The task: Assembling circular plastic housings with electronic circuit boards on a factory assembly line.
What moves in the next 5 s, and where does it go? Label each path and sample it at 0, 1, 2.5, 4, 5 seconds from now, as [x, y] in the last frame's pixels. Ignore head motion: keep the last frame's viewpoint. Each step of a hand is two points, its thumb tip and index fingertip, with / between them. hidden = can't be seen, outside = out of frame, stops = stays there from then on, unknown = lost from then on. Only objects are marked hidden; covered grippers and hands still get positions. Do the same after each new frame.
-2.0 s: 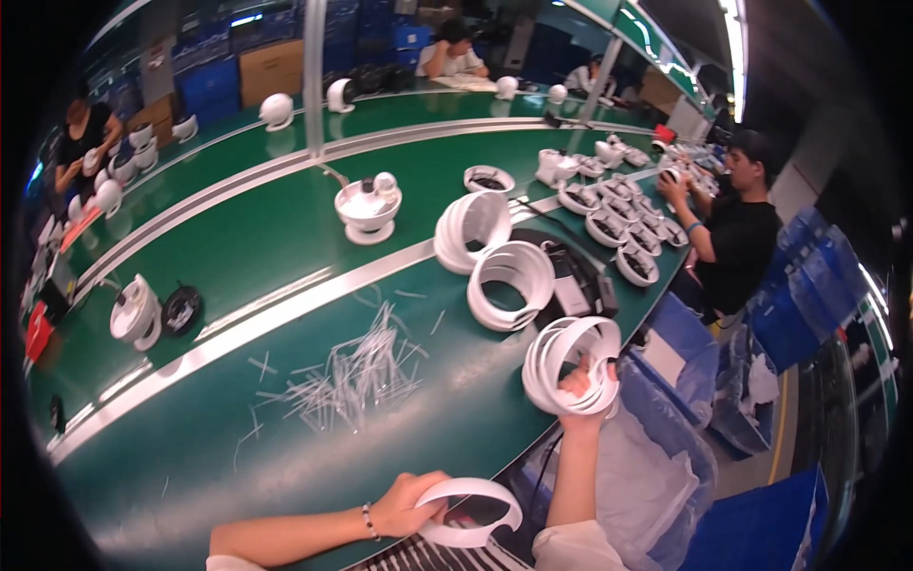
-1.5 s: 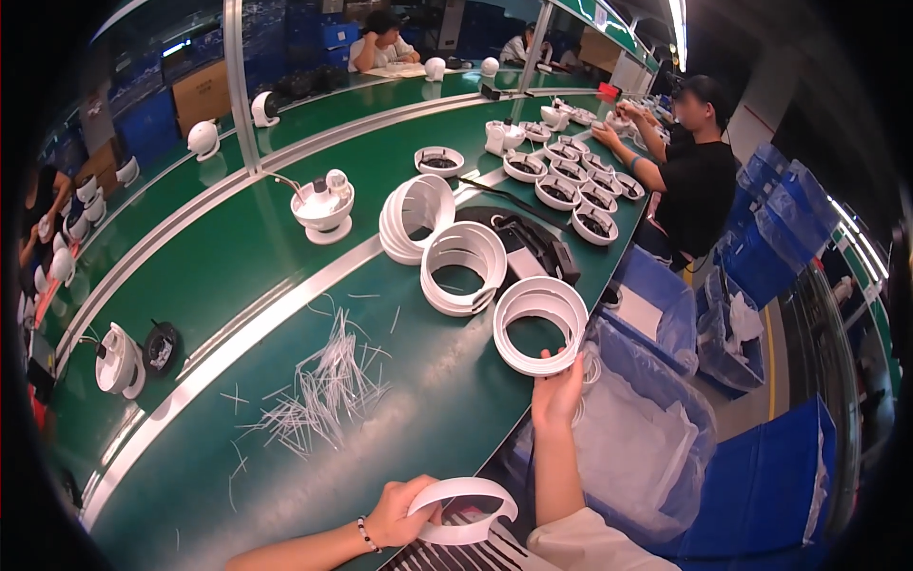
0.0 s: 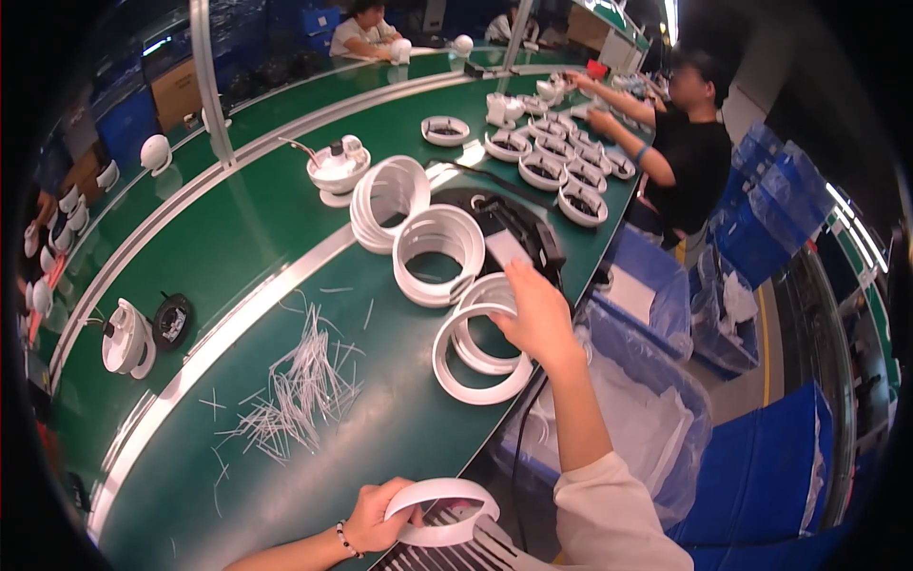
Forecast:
white plastic ring: [441, 512] [432, 515] outside outside outside
stack of white rings: [485, 340] [508, 304] [386, 436] stops
black disc with circuit board: [171, 321] [171, 321] [165, 381] hidden hidden
left hand: [410, 505]/[422, 495] [399, 510]/[414, 500] outside/[318, 567] outside outside
right hand: [497, 314]/[511, 263] [517, 273]/[524, 260] [240, 372]/[224, 355] [106, 485]/[90, 475] outside/[143, 553]

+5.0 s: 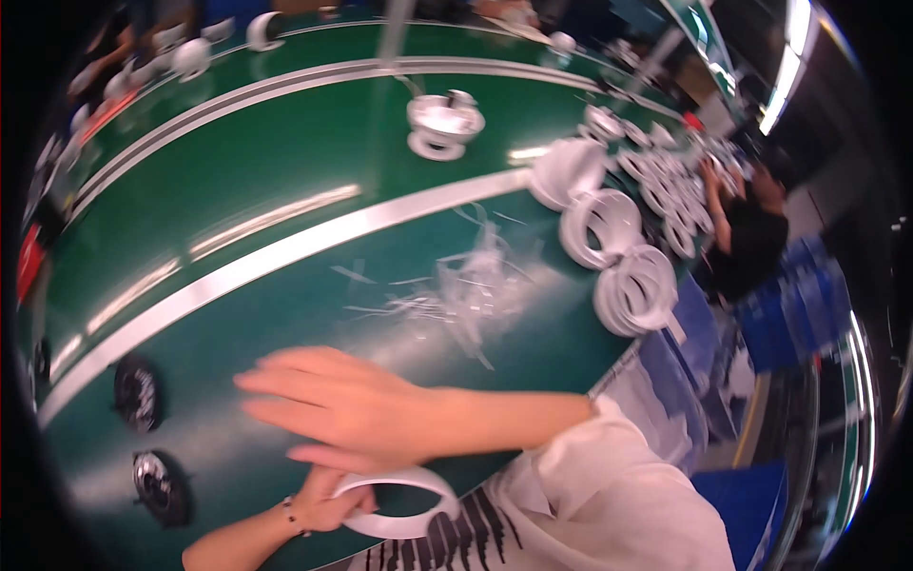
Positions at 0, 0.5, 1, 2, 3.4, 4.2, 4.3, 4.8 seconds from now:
white plastic ring: [395, 502] [428, 516] [412, 494] [415, 498] [435, 497] [466, 493] [466, 492] [458, 499]
stack of white rings: hidden [572, 403] [558, 401] [555, 416] [594, 409] [523, 163] [509, 170] [518, 188]
left hand: [361, 487]/[377, 476] [395, 501]/[389, 486] [387, 479]/[376, 468] [385, 484]/[380, 471] [401, 485]/[401, 473] [430, 486]/[452, 475] [432, 483]/[451, 476] [422, 490]/[445, 480]
right hand: [313, 448]/[268, 410] [596, 416]/[600, 407] [533, 417]/[537, 415] [524, 413]/[526, 417] [617, 403]/[603, 398] [545, 190]/[539, 176] [530, 192]/[525, 179] [537, 204]/[534, 203]

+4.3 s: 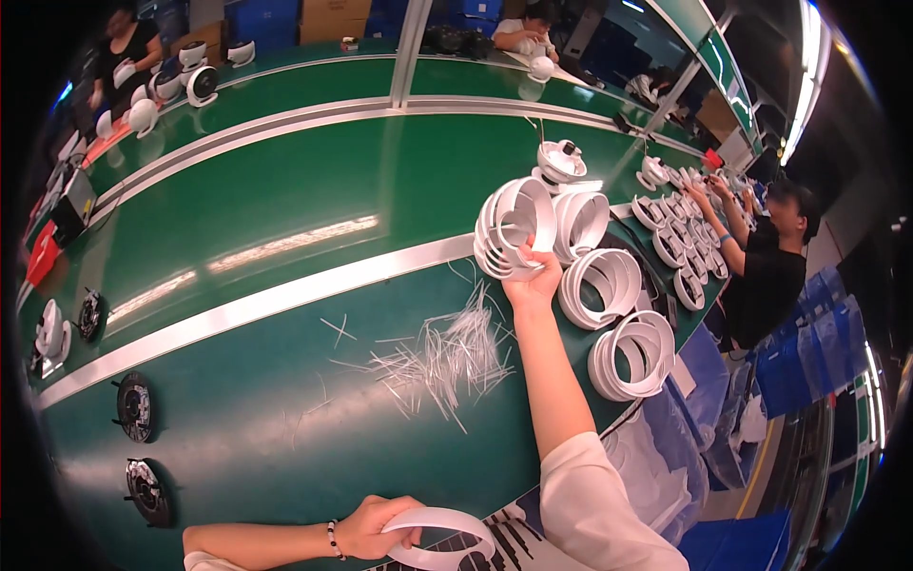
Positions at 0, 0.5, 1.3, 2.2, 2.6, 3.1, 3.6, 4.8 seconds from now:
white plastic ring: [438, 538] [429, 543] [378, 547] [372, 541] [378, 541] [383, 542] [384, 542] [424, 551]
stack of white rings: [515, 228] [523, 248] stops
white plastic ring: [623, 452] [623, 452] [623, 452] [610, 458] [614, 447] [600, 433] hidden hidden
stack of white rings: [615, 430] [615, 430] [615, 430] [615, 430] [615, 430] [615, 430] [598, 440] [590, 372]
left hand: [408, 525]/[426, 521] [397, 530]/[419, 524] [338, 524]/[330, 515] [330, 517]/[320, 499] [330, 516]/[326, 501] [338, 520]/[331, 511] [343, 523]/[338, 512] [388, 530]/[409, 526]
right hand: [535, 251]/[533, 237] [541, 264]/[540, 262] [591, 453]/[597, 450] [596, 477]/[602, 474] [634, 449]/[626, 447] [590, 437]/[613, 436] [561, 451]/[564, 450] [607, 393]/[606, 404]

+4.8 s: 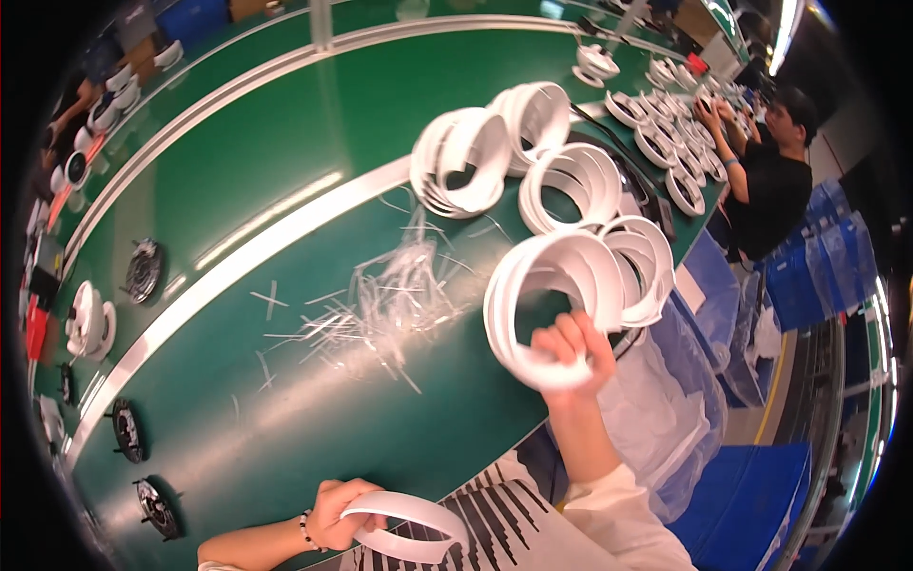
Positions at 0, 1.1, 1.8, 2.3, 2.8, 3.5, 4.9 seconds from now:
white plastic ring: [404, 527] [248, 447] [287, 443] stops
stack of white rings: [553, 308] [512, 266] stops
black disc with circuit board: [143, 270] [143, 270] [172, 312] [159, 426] stops
stack of white rings: hidden hidden hidden hidden [616, 338] hidden [576, 335]
left hand: [364, 507]/[383, 502] [216, 433]/[231, 421] [190, 340]/[178, 333] [195, 488]/[168, 469] [358, 513]/[266, 508] [352, 515]/[270, 499] [357, 538]/[292, 521]
right hand: [591, 328]/[593, 341] [467, 448]/[512, 388] [473, 446]/[506, 404] [648, 379]/[668, 364] [592, 354]/[601, 348] [627, 379]/[637, 370] [593, 350]/[638, 343]

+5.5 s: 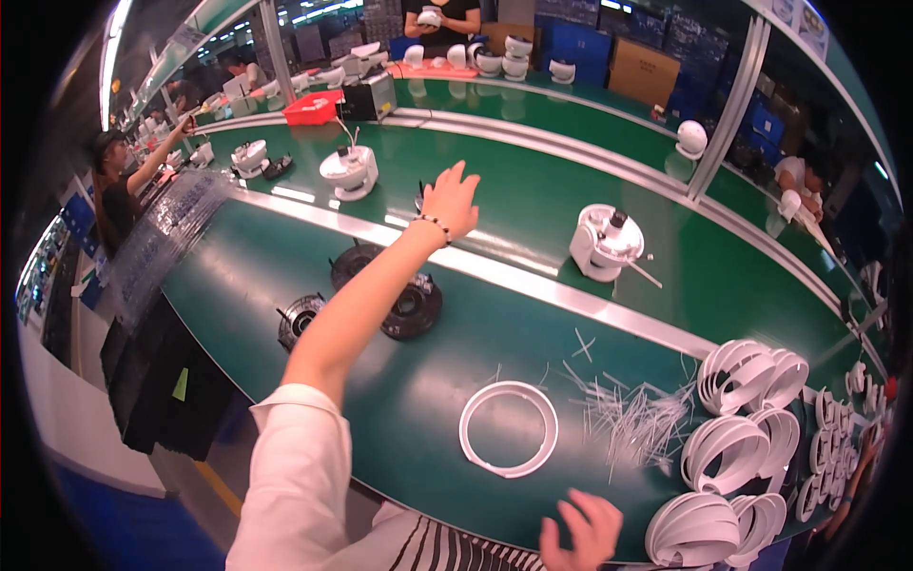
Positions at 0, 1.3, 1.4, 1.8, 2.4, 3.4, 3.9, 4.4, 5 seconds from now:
white plastic ring: [508, 428] [508, 428] [508, 428] [507, 454] [608, 397] [574, 412] [605, 364] [592, 253] [620, 268]
black disc with circuit board: [432, 201] [474, 368] [476, 374] [486, 363] [591, 399] [572, 409] [602, 365] [589, 254] [619, 269]
left hand: [472, 209]/[473, 179] [440, 406]/[478, 360] [460, 386]/[494, 336] [486, 352]/[511, 321] [574, 401]/[601, 382] [552, 344]/[599, 385] [584, 330]/[615, 341] [559, 228]/[557, 239] [463, 216]/[477, 206]
right hand: [556, 518]/[567, 504] [503, 519]/[500, 432] [507, 525]/[491, 443] [498, 506]/[510, 415] [571, 422]/[651, 377] [530, 450]/[629, 378] [556, 421]/[654, 377] [562, 443]/[584, 419] [697, 544]/[725, 530]

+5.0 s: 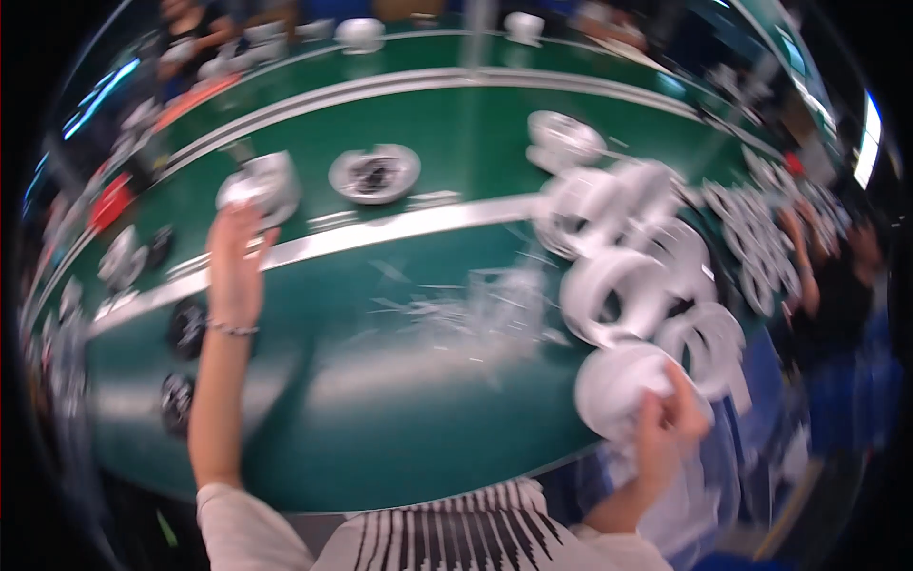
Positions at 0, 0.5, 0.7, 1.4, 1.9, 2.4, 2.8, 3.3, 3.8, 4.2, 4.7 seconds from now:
black disc with circuit board: [235, 324] [235, 324] [234, 325] [282, 321] [346, 259] [382, 308] [370, 301] [389, 326] [395, 334] [392, 333] [389, 310]
white plastic ring: [636, 383] [479, 403] [399, 423] [392, 429] [430, 292] [435, 296] [439, 300] [404, 328] [396, 336] [398, 340] [398, 309]
left hand: [227, 216]/[241, 198] [225, 314]/[220, 278] [235, 316]/[233, 285] [284, 309]/[295, 272] [334, 270]/[329, 244] [329, 271]/[409, 281] [343, 280]/[397, 257] [361, 279]/[414, 286] [347, 274]/[427, 288] [360, 295]/[419, 300] [350, 258]/[408, 271]
right hand: [651, 396]/[674, 368] [499, 479]/[517, 467] [427, 478]/[394, 462] [403, 478]/[380, 373] [414, 343]/[487, 248] unknown

